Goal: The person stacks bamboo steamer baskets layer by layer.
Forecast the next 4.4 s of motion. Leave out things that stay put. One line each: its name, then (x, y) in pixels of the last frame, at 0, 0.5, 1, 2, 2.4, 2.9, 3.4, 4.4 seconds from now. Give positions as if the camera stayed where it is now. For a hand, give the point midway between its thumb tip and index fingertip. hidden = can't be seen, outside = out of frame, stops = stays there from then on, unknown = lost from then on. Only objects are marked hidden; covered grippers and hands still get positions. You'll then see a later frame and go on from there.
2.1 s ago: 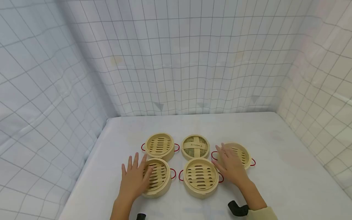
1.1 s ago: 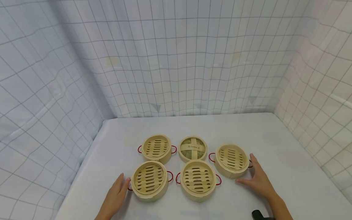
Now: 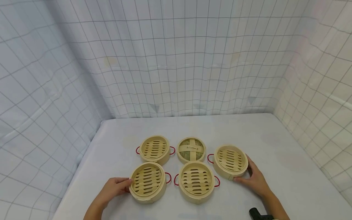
bamboo steamer basket with red handles: (148, 182) (147, 183) (148, 167) (211, 139) (223, 142) (231, 147) (236, 152) (235, 154)
left hand: (128, 180) (126, 182) (128, 166) (188, 137) (201, 137) (210, 141) (214, 144) (212, 148)

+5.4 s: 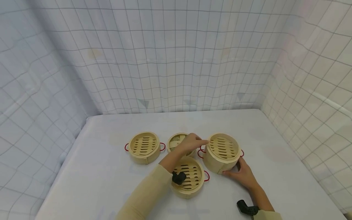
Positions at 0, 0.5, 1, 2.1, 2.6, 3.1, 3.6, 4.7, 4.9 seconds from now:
bamboo steamer basket with red handles: (188, 178) (188, 178) (188, 178) (186, 178) (187, 178) (183, 171) (190, 148) (218, 136) (222, 137)
left hand: (200, 143) (180, 147) (163, 161) (168, 172) (167, 173) (161, 164) (167, 142) (196, 130) (200, 131)

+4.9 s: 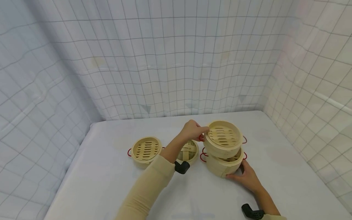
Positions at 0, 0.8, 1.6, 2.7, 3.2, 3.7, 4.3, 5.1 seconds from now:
bamboo steamer basket with red handles: (223, 139) (231, 144) (229, 146) stops
left hand: (201, 134) (207, 138) (207, 140) (178, 140) (138, 147) (121, 152) (129, 150) (129, 152)

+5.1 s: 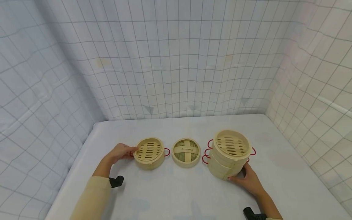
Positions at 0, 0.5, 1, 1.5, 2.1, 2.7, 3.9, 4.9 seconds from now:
bamboo steamer basket with red handles: (149, 153) (147, 155) (151, 143) (173, 128) (205, 124) (229, 130) (235, 139) (235, 139)
left hand: (131, 152) (129, 153) (130, 141) (150, 126) (181, 120) (202, 122) (208, 129) (189, 130)

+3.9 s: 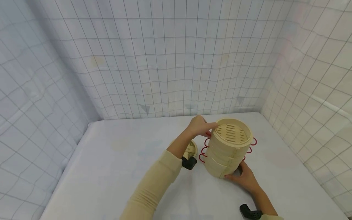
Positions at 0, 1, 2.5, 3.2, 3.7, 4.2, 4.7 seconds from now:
woven bamboo steamer lid: (190, 150) (190, 150) (185, 150) (181, 144) (182, 121) (205, 111) (229, 114)
left hand: (205, 128) (186, 130) (180, 147) (176, 141) (176, 116) (198, 103) (221, 104)

